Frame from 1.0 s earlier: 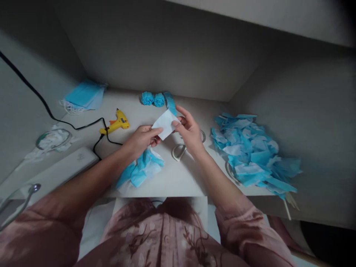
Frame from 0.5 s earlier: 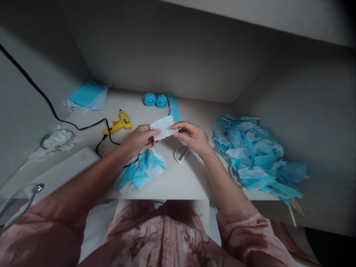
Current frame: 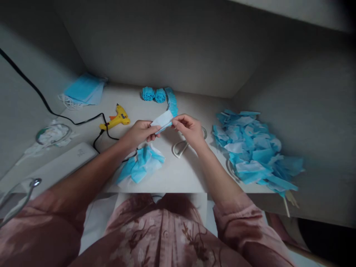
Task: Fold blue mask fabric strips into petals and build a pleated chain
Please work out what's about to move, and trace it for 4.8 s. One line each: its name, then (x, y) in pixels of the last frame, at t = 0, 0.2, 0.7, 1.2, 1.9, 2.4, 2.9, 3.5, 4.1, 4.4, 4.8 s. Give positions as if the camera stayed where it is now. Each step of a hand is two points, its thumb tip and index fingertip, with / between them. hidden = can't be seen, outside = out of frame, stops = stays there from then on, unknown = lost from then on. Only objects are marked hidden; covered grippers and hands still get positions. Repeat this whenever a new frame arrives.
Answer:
left hand: (162, 128)/(158, 135) (161, 119)/(160, 132) (165, 130)/(161, 135) (163, 130)/(160, 137) (162, 125)/(157, 134) (161, 125)/(156, 132) (166, 125)/(166, 131) (158, 120)/(155, 126) (161, 124)/(158, 132) (163, 126)/(159, 134) (165, 127)/(160, 135)
right hand: (171, 121)/(172, 123) (172, 121)/(172, 123) (172, 120)/(172, 119) (169, 128)/(166, 113) (169, 124)/(168, 117) (168, 125)/(167, 116) (166, 124)/(167, 111) (173, 126)/(173, 106) (165, 130)/(164, 129) (166, 126)/(166, 126) (166, 124)/(167, 113)

